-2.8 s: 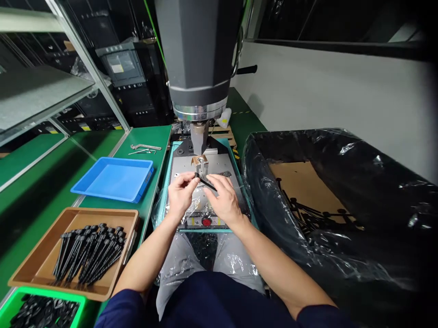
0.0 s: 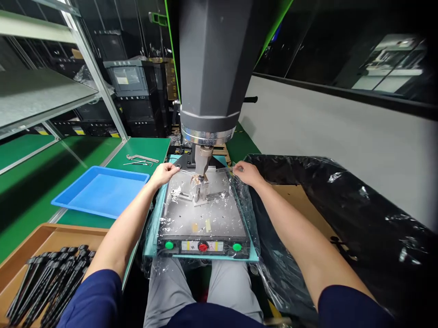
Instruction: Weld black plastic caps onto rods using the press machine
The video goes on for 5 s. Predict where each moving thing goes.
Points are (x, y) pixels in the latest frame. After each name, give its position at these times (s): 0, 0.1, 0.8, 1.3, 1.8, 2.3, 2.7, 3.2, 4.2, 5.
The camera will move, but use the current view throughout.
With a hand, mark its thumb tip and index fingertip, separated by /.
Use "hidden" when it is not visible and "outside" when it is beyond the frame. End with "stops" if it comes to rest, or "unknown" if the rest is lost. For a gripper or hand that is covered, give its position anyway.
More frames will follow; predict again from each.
clear plastic film sheet: (203, 210) (203, 210) (203, 213) stops
left hand: (180, 169)/(173, 174) (180, 169)/(173, 174) (178, 177)/(174, 182) (174, 175)/(174, 175) (198, 190)/(198, 175) (195, 190)/(199, 174) (199, 191)/(197, 173) (198, 191)/(196, 172) (196, 192)/(191, 166) (179, 247)/(175, 253)
right hand: (234, 170)/(233, 170) (233, 171)/(230, 169) (227, 181)/(222, 174) (210, 186)/(204, 175) (204, 198)/(197, 183) (205, 197)/(200, 182) (200, 187)/(201, 171) (204, 193)/(203, 172) (202, 192)/(207, 167) (237, 249)/(235, 256)

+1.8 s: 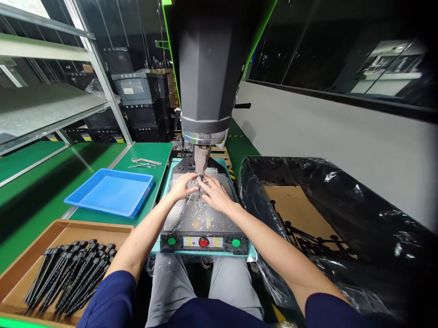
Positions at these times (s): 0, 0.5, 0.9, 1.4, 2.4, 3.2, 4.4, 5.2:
clear plastic film sheet: (202, 213) (202, 215) (201, 216) (202, 215) (201, 214) (203, 214) (202, 216) (205, 230)
left hand: (199, 189)/(198, 175) (196, 189)/(199, 174) (200, 189)/(198, 173) (199, 189)/(197, 173) (197, 190)/(192, 166) (181, 243)/(178, 249) (157, 265)/(152, 269) (151, 275)/(148, 276)
right hand: (205, 196)/(198, 182) (206, 195)/(201, 181) (200, 186)/(201, 172) (204, 192)/(203, 173) (202, 190)/(207, 168) (236, 244)/(235, 251) (246, 255)/(253, 251) (258, 267)/(266, 267)

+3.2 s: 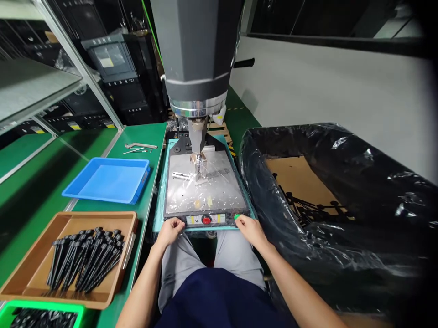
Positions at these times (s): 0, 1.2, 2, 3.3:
clear plastic film sheet: (204, 193) (203, 195) (207, 207) hidden
left hand: (184, 222)/(182, 228) (164, 243)/(160, 246) (160, 251)/(157, 253) unknown
right hand: (238, 218)/(237, 224) (248, 226)/(254, 222) (259, 236)/(266, 234) (197, 158)/(195, 156)

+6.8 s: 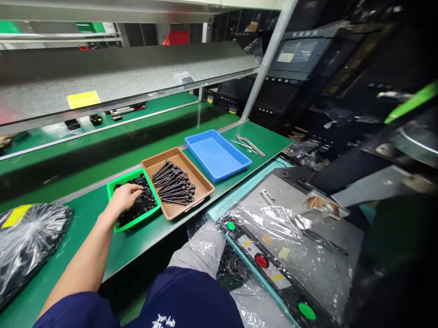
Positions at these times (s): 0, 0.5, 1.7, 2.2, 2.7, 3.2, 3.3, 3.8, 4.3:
black plastic cap: hidden (236, 207) (267, 221) (294, 230) (331, 232) (384, 217) (398, 218) (334, 203) (331, 202)
black plastic rod: hidden outside (270, 250) (278, 249) (333, 238) (349, 215) (357, 215) (323, 210) (320, 211)
left hand: (142, 192)/(143, 191) (237, 211)/(234, 204) (263, 218)/(255, 214) (295, 238)/(287, 224) (334, 250)/(340, 226) (293, 215)/(298, 203) (289, 215)/(294, 208) (286, 227)/(291, 228) (287, 223)/(294, 222)

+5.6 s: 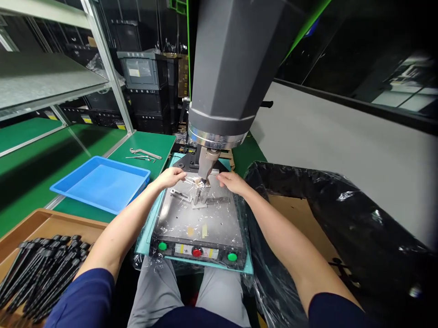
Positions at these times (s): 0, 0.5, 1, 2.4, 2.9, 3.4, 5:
clear plastic film sheet: (198, 219) (198, 220) (199, 219) (199, 222) (199, 222) (198, 227) (191, 263)
left hand: (188, 175)/(185, 180) (190, 182)/(189, 175) (190, 182)/(190, 174) (173, 244)/(169, 255) (173, 246)/(168, 255) (146, 256)/(145, 257) (141, 314)/(137, 307)
right hand: (217, 176)/(217, 183) (216, 181)/(215, 179) (222, 178)/(220, 171) (230, 259)/(226, 261) (230, 259)/(225, 260) (237, 261)/(242, 273) (201, 181)/(202, 181)

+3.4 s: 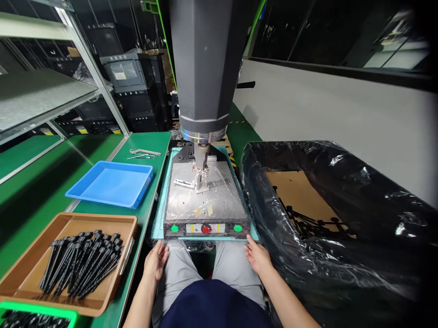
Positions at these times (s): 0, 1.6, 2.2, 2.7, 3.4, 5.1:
clear plastic film sheet: (205, 210) (203, 240) stops
black plastic cap: hidden (201, 165) (215, 201) (195, 207) (184, 221) hidden
black plastic rod: (201, 181) (200, 176) (203, 219) (189, 223) (184, 226) hidden
left hand: (162, 241)/(161, 243) (166, 285)/(162, 282) (203, 233)/(204, 222) (192, 230)/(199, 225) (185, 229)/(190, 224) outside
right hand: (243, 232)/(249, 241) (200, 166)/(201, 167) (218, 203)/(213, 201) (195, 217)/(193, 204) (181, 225)/(184, 218) unknown

